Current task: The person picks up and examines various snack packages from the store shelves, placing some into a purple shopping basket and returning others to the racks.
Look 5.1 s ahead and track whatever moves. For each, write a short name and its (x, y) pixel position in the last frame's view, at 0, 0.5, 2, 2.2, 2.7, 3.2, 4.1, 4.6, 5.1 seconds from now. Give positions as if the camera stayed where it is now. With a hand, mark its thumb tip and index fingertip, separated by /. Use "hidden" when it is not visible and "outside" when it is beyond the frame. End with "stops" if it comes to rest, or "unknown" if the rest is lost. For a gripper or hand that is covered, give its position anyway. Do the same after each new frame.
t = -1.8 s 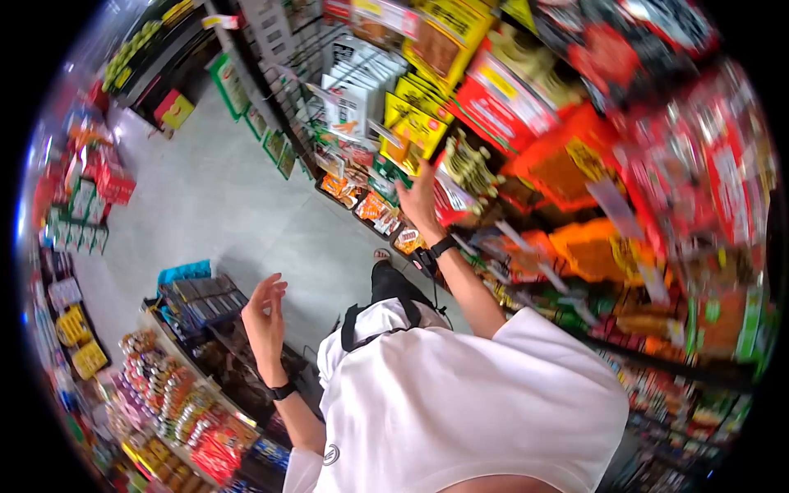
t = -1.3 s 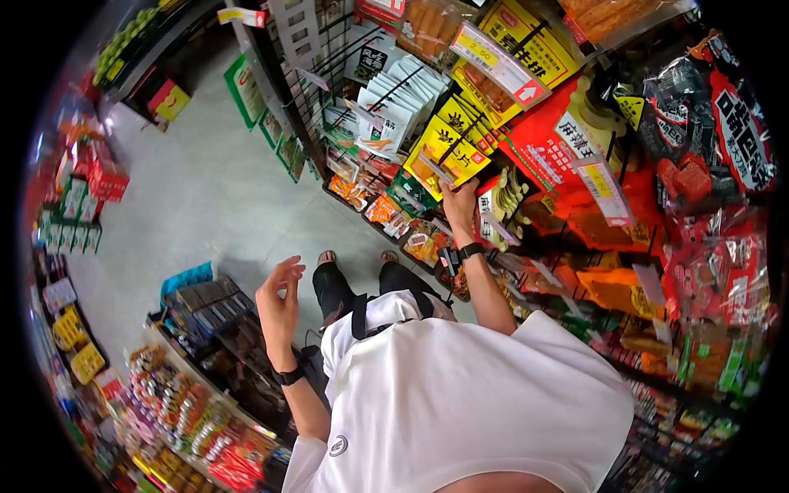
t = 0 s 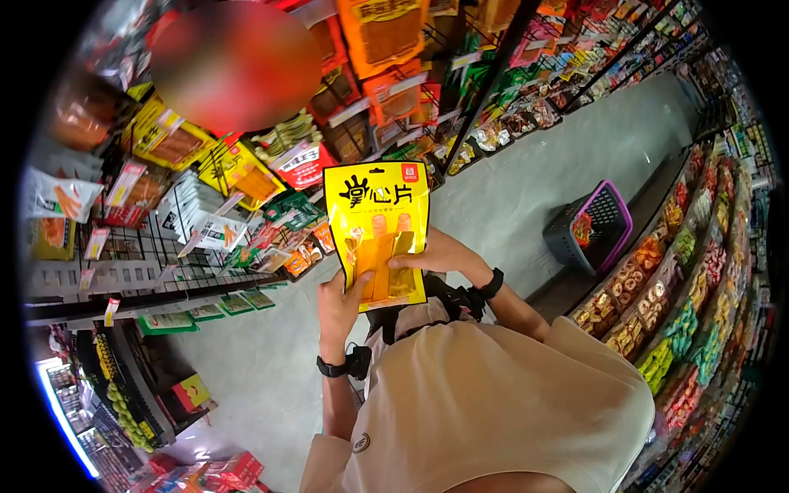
yellow snack packet with black characters: (380, 234) (508, 195) (615, 109) (618, 108) (609, 103) (564, 109) (343, 261) (270, 217) (247, 212)
left hand: (370, 271)/(361, 265) (495, 225)/(478, 218) (601, 118)/(587, 115) (618, 117)/(606, 115) (613, 116)/(602, 95) (585, 133)/(558, 114) (380, 274)/(317, 290) (280, 311)/(255, 315) (226, 302)/(213, 295)
right hand: (393, 261)/(382, 227) (516, 216)/(509, 193) (625, 112)/(624, 101) (627, 114)/(623, 103) (619, 111)/(609, 104) (597, 137)/(580, 122) (320, 237)/(307, 228) (246, 207)/(252, 207) (236, 196)/(234, 194)

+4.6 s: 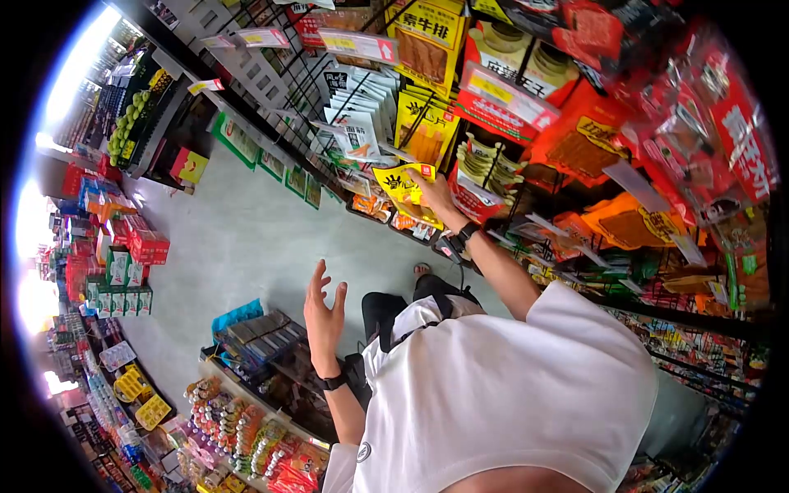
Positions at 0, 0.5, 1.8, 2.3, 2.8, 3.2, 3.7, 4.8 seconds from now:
yellow snack packet with black characters: (411, 194) (403, 168) (426, 147) (426, 147) (426, 147) hidden hidden hidden
bright pink snack packet: (668, 298) (668, 298) (668, 298) (668, 298) (668, 298) (668, 298) (668, 298) (670, 369)
left hand: (343, 282)/(321, 258) (311, 216)/(307, 194) (391, 262)/(400, 251) (525, 351)/(532, 345) (602, 362)/(605, 360) (640, 364)/(640, 361) (653, 347)/(653, 343) (664, 364)/(667, 354)
right hand: (408, 168)/(409, 169) (413, 151)/(412, 146) (470, 321)/(472, 317) (491, 402)/(491, 401) (513, 419)/(512, 417) (584, 405)/(583, 402) (659, 342)/(667, 336) (671, 379)/(672, 373)

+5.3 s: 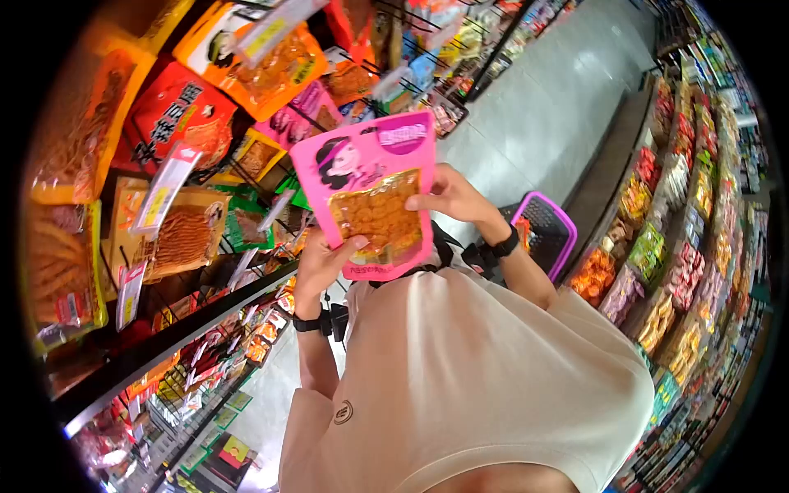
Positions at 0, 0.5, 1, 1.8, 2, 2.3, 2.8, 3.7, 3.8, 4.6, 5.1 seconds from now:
bright pink snack packet: (370, 197) (380, 179) (549, 237) (522, 237) stops
orange and white snack packet: (350, 78) (350, 78) (350, 78) (350, 78) (350, 78) (350, 78) (353, 83) (410, 159) (407, 166) (433, 188) (442, 177)
left hand: (363, 234)/(363, 227) (344, 231)/(342, 216) (368, 215)/(372, 202) (330, 229)/(331, 215) (320, 243)/(319, 229) (319, 256)/(317, 244) (341, 241)/(337, 229) (412, 179)/(401, 166) (415, 164)/(408, 155) (424, 182)/(422, 170) (468, 184)/(460, 175)
right hand: (405, 201)/(394, 184) (418, 188)/(424, 176) (555, 250)/(547, 256) (448, 174)/(445, 170) (404, 133)/(402, 127) (372, 81)/(379, 65) (367, 84)/(366, 81) (457, 132)/(445, 128) (454, 144)/(439, 138) (453, 187)/(446, 173) (491, 180)/(482, 159)

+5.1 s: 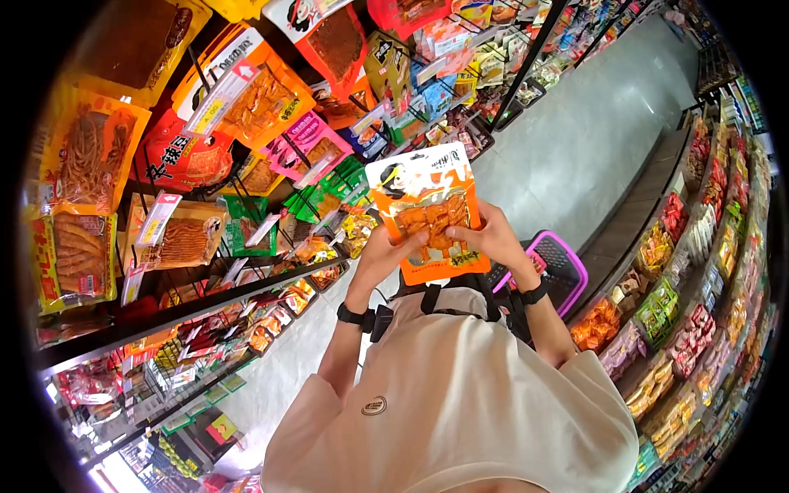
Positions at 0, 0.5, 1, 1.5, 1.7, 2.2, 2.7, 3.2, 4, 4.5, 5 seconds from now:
orange and white snack packet: (430, 213) (450, 207) (565, 238) (536, 276) stops
pale pink pouch with orange pattern: (444, 44) (444, 44) (444, 44) (444, 44) (444, 44) (444, 44) (444, 44) (451, 48) (512, 110) (453, 187) (424, 211)
left hand: (425, 232)/(425, 221) (462, 227)/(457, 212) (492, 219)/(491, 202) (502, 225)/(501, 213) (498, 218)/(500, 207) (407, 189)/(408, 176) (374, 192)/(373, 182) (420, 159)/(418, 151) (503, 158)/(481, 102) (448, 203)/(438, 182) (427, 213)/(421, 209)
right hand: (448, 231)/(446, 207) (495, 220)/(489, 201) (587, 242)/(586, 241) (530, 314)/(522, 316) (536, 294)/(529, 295) (537, 223)/(532, 222) (492, 119)/(492, 116) (470, 53)/(477, 40) (530, 103)/(520, 109) (484, 167)/(484, 174) (448, 206)/(443, 201)

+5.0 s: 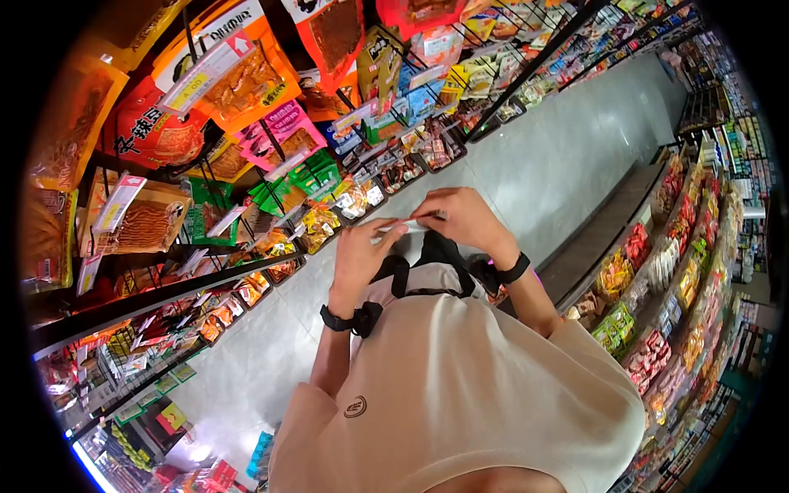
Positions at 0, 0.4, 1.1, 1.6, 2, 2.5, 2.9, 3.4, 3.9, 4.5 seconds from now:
pale pink pouch with orange pattern: (402, 226) (412, 213) (406, 176) (390, 195) (406, 202) (549, 246) (525, 295) (525, 295) hidden hidden
gold snack pouch with a person in red: (381, 68) (381, 68) (381, 68) (381, 68) (381, 68) (381, 68) (381, 68) (381, 68) (381, 68) (400, 83)
left hand: (405, 229)/(398, 222) (410, 208)/(410, 197) (398, 189)/(400, 185) (372, 203)/(373, 199) (379, 208)/(380, 203) (429, 189)/(430, 179) (426, 189)/(429, 179) (430, 174)/(434, 167) (415, 187)/(416, 178) (402, 197)/(401, 191)
right hand: (426, 223)/(421, 217) (428, 208)/(426, 201) (443, 179)/(444, 174) (420, 186)/(417, 179) (433, 193)/(429, 187) (559, 257)/(560, 251) (512, 302)/(507, 304) (519, 213)/(518, 214) (419, 96)/(420, 74) (424, 87)/(421, 80)

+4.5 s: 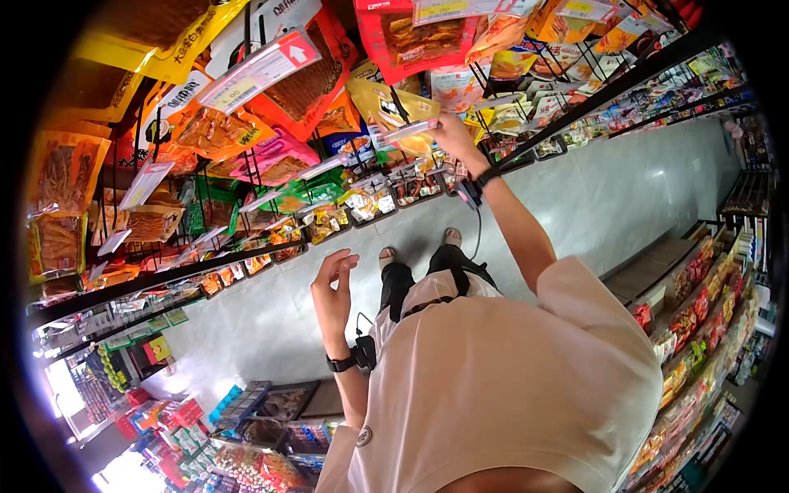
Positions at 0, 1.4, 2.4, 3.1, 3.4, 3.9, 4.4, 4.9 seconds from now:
gold snack pouch with a person in red: (397, 116) (400, 263) (349, 264) (362, 270) (357, 266) (368, 270) (394, 270) (466, 286)
left hand: (346, 259)/(348, 250) (363, 282)/(372, 263) (359, 278)/(362, 265) (351, 273)/(356, 269) (338, 272)/(343, 264) (344, 279)/(349, 271) (354, 312)/(370, 304) (378, 295)/(397, 278)
right hand: (419, 125)/(422, 116) (433, 255)/(436, 239) (366, 278)/(368, 272) (370, 275)/(373, 269) (381, 273)/(384, 267) (417, 257)/(409, 260) (420, 248)/(411, 240) (488, 287)/(483, 288)

